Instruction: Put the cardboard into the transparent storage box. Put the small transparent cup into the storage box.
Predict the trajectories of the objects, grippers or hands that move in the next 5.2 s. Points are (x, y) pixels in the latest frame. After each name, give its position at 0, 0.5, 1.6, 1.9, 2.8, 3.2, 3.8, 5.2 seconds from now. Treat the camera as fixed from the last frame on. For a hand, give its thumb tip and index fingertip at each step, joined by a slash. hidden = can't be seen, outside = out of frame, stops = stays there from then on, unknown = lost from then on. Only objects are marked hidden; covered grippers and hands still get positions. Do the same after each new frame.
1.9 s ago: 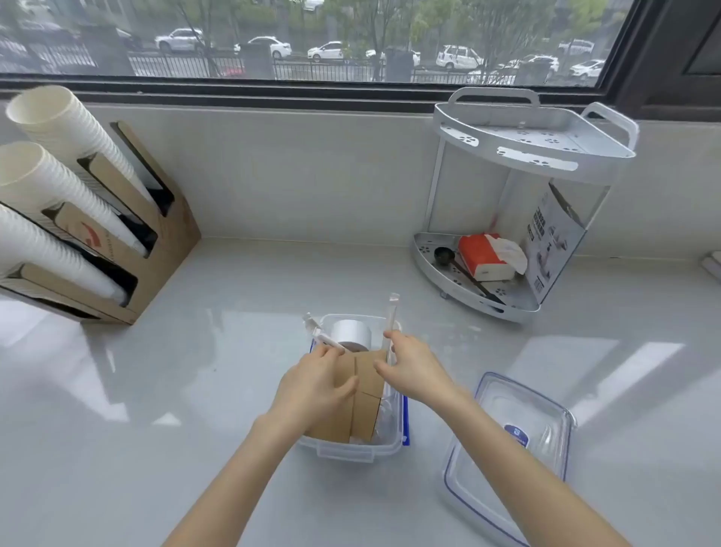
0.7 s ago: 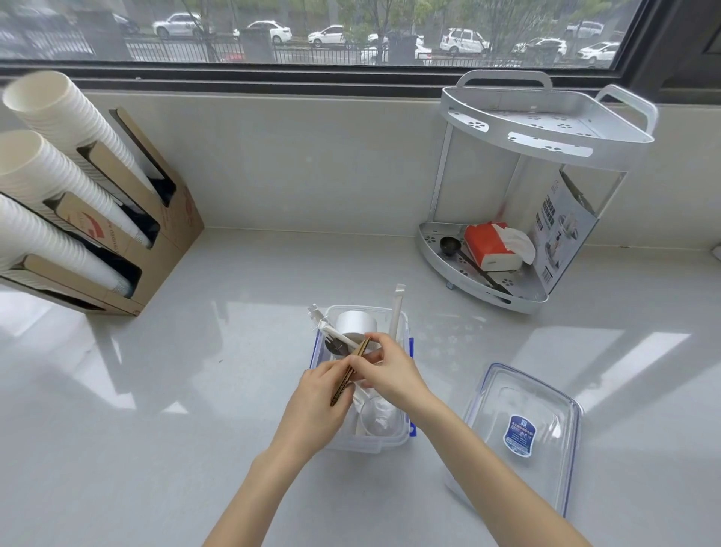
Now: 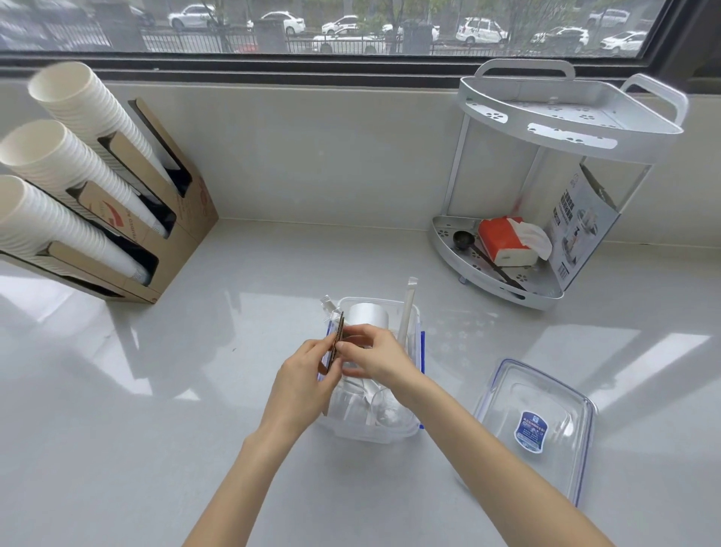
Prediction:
brown cardboard pieces: (335, 344) (334, 348) (331, 359) (341, 345) stops
small transparent cup: (389, 408) (389, 408) (389, 408) (389, 408) (391, 387) (381, 364) stops
small transparent cup: hidden hidden (387, 374) (392, 370) (409, 335) (398, 341) (384, 355) (390, 348)
left hand: (341, 353)/(343, 322) (335, 358)/(338, 337) (346, 360)/(342, 341) (384, 376)/(383, 368) (374, 367)/(383, 364) (364, 354)/(371, 353) (358, 350)/(373, 349) (388, 381)/(374, 336)
right hand: (338, 345)/(334, 333) (338, 361)/(335, 347) (375, 335)/(370, 328) (397, 362)/(395, 352) (426, 342)/(416, 342) (408, 364)/(398, 363) (389, 381)/(383, 372) (396, 364)/(387, 353)

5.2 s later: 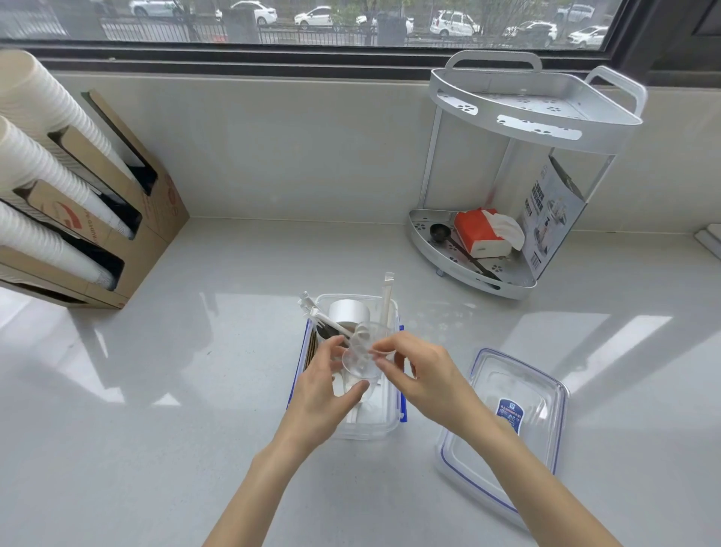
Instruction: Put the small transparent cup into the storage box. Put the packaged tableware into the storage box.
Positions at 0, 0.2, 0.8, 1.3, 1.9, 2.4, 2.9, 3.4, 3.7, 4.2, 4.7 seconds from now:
small transparent cup: (357, 363) (351, 362) (333, 367) (309, 359) (309, 356) (344, 371) (339, 370) (335, 370) (335, 370) (335, 370) hidden
small transparent cup: (367, 344) (353, 354) (337, 358) (316, 358) (314, 357) (345, 370) (338, 376) (331, 382) (326, 385) hidden hidden
packaged black cutlery: (328, 329) (328, 329) (328, 329) (333, 338) (342, 315) (410, 305) (437, 309) (449, 313) (440, 320) (439, 327) (433, 308)
white wrapped straws: (386, 302) (386, 302) (386, 302) (386, 302) (386, 302) (386, 302) (386, 302) (386, 302) (377, 335) (382, 340) (380, 301)
left hand: (367, 377)/(351, 333) (362, 374)/(348, 334) (346, 365)/(324, 333) (317, 357)/(297, 330) (320, 352)/(296, 329) (350, 374)/(331, 344) (354, 364)/(342, 345) (384, 363)/(364, 348) (378, 364)/(374, 358) (390, 356)/(384, 356) (382, 321)/(401, 319)
right hand: (373, 360)/(364, 349) (362, 371)/(351, 358) (350, 358)/(335, 352) (321, 326)/(328, 298) (342, 303)/(349, 318) (422, 287)/(407, 298) (451, 291)/(439, 295) (457, 299)/(446, 302) (445, 306)/(433, 311) (442, 309)/(430, 313) (394, 294)/(392, 301)

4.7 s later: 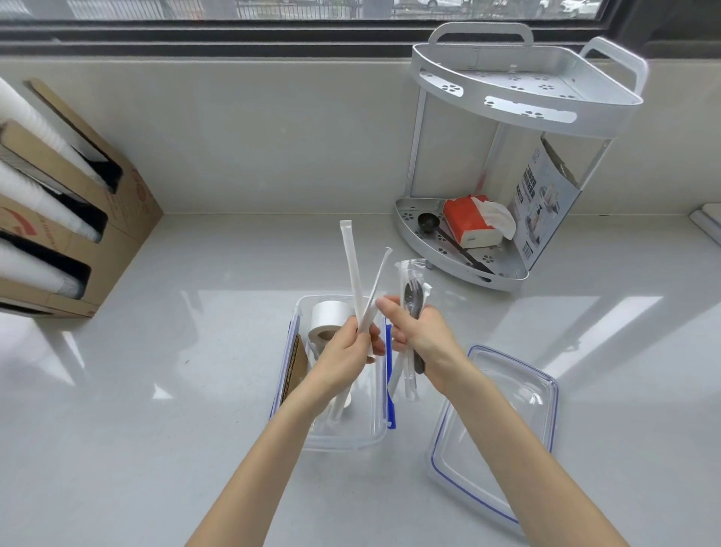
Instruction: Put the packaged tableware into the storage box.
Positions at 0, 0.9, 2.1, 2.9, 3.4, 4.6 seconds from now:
packaged black cutlery: (415, 321) (363, 321) (356, 387) (357, 396) (365, 398) (402, 355)
white wrapped straws: (359, 310) (342, 319) (335, 386) (338, 388) (340, 391) (367, 368)
left hand: (365, 327)/(385, 323) (376, 369)/(372, 328) (374, 378)/(374, 373) (372, 374)/(378, 354) (354, 361)/(367, 361) (367, 354)/(369, 346)
right hand: (376, 299)/(375, 305) (340, 324)/(333, 324) (350, 336)/(330, 334) (354, 359)/(356, 356) (367, 361)/(365, 358) (414, 316)/(411, 316)

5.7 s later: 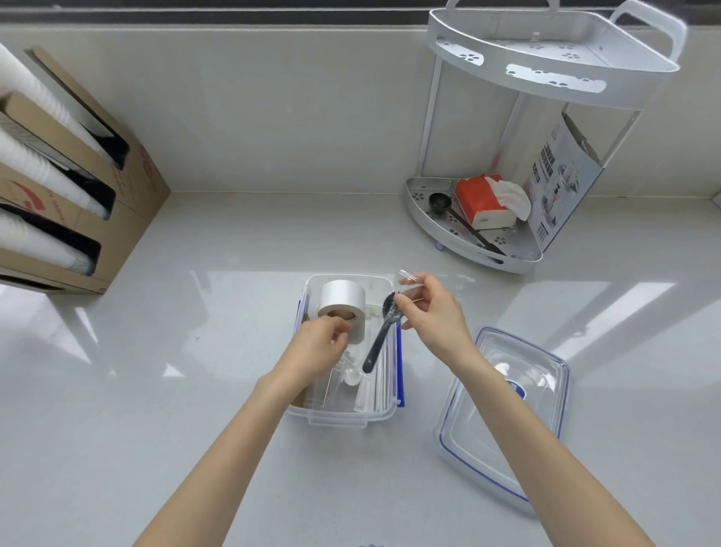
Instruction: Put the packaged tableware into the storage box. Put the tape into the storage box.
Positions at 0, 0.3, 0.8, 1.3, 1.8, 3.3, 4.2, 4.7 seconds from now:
packaged black cutlery: (382, 332) (373, 358) (372, 373) (364, 368) stops
white tape roll: (342, 301) (342, 301) (342, 301) (342, 301) (342, 301) (340, 298) (335, 317) (338, 317)
left hand: (343, 331)/(351, 324) (348, 350)/(349, 340) (346, 351)/(345, 356) (341, 352)/(336, 367) (343, 342)/(347, 345) (327, 306)/(325, 284) (326, 292)/(324, 290) (329, 292)/(331, 279)
right hand: (394, 294)/(394, 280) (368, 317)/(363, 297) (387, 330)/(370, 305) (358, 360)/(364, 345) (356, 364)/(368, 372) (358, 305)/(361, 289) (346, 294)/(357, 301) (357, 286)/(358, 275)

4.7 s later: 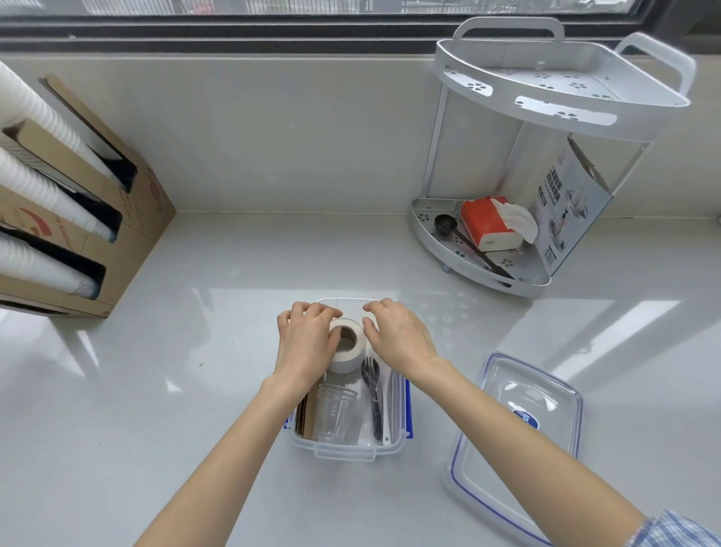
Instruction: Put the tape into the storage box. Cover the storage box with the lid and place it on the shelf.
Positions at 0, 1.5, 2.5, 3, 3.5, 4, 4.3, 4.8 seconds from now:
clear lid with blue trim: (518, 438) (520, 437) (362, 361) (354, 369) (363, 367) stops
left hand: (337, 319)/(339, 304) (484, 430)/(473, 399) (317, 365)/(313, 338) (304, 373)/(302, 347) (319, 376)/(314, 354) (321, 376)/(316, 353) (319, 375)/(315, 353) (321, 377)/(297, 369)
right hand: (366, 313)/(366, 301) (543, 429)/(569, 409) (399, 353)/(406, 319) (393, 361)/(395, 329) (401, 358)/(423, 351) (402, 359)/(412, 353) (407, 356)/(409, 355) (407, 356)/(413, 349)

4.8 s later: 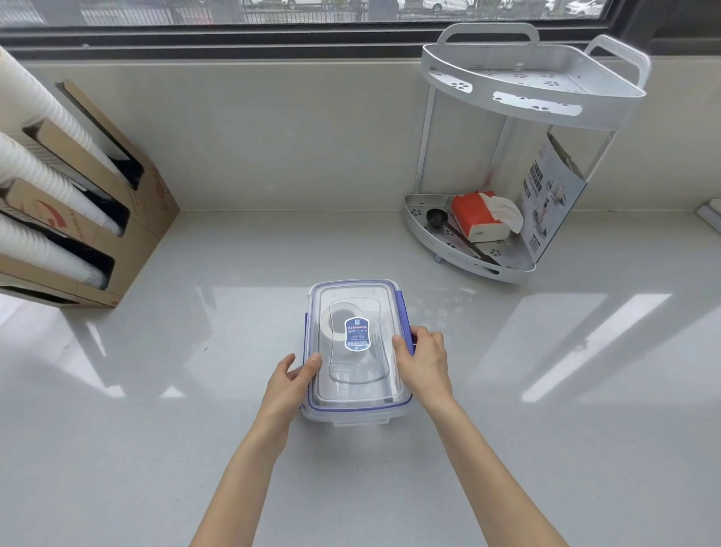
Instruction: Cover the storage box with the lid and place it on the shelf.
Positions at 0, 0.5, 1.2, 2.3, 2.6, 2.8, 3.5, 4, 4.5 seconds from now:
clear lid with blue trim: (357, 344) (356, 344) (357, 346) (402, 250) (435, 143) (459, 80) outside outside (530, 26)
transparent storage box: (357, 361) (357, 361) (357, 361) (406, 272) (443, 164) (471, 100) outside (544, 12) (535, 35)
left hand: (318, 353)/(296, 350) (316, 352)/(304, 339) (319, 352)/(306, 336) (348, 267)/(348, 260) (370, 167)/(373, 170) (397, 105)/(400, 114) outside (519, 18)/(520, 26) (502, 49)/(508, 51)
right hand: (399, 333)/(405, 328) (398, 332)/(404, 329) (393, 343)/(410, 337) (454, 241)/(454, 230) (497, 130)/(495, 121) (533, 61)/(524, 59) outside outside (580, 6)/(577, 16)

